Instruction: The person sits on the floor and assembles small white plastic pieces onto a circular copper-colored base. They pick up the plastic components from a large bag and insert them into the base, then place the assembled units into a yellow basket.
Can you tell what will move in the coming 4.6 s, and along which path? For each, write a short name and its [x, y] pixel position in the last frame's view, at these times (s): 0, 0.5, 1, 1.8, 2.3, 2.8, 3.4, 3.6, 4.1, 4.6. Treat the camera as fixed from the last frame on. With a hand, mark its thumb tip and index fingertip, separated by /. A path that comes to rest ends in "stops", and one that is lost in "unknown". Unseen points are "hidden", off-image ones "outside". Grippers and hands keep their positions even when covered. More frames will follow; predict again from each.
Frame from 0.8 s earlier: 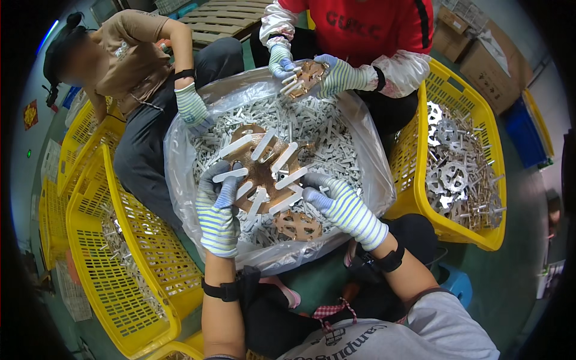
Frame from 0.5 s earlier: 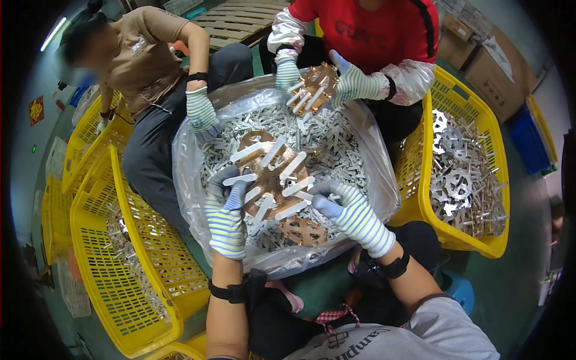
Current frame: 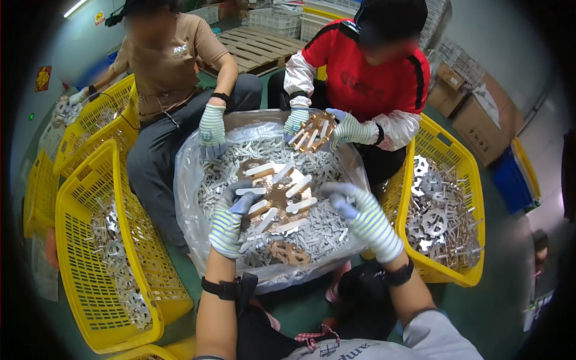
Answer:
copper disc with white plastic strips: [276, 195] [288, 226] [297, 211] [289, 210] [291, 209] [292, 212] [292, 212] [298, 202] [294, 208] [291, 212]
left hand: [250, 194]/[248, 184] [265, 210]/[265, 201] [268, 215]/[256, 188] [294, 226]/[291, 217] [294, 224]/[294, 214] [295, 224]/[298, 219] [266, 202]/[264, 190] [281, 217]/[280, 205] [301, 232]/[299, 225] [299, 228]/[299, 214]
right hand: [334, 201]/[324, 193] [314, 210]/[298, 212] [329, 197]/[313, 199] [315, 207]/[304, 207] [314, 207]/[307, 203] [314, 207]/[305, 204] [318, 201]/[306, 202] [330, 192]/[312, 195] [318, 201]/[312, 199] [311, 206]/[309, 203]

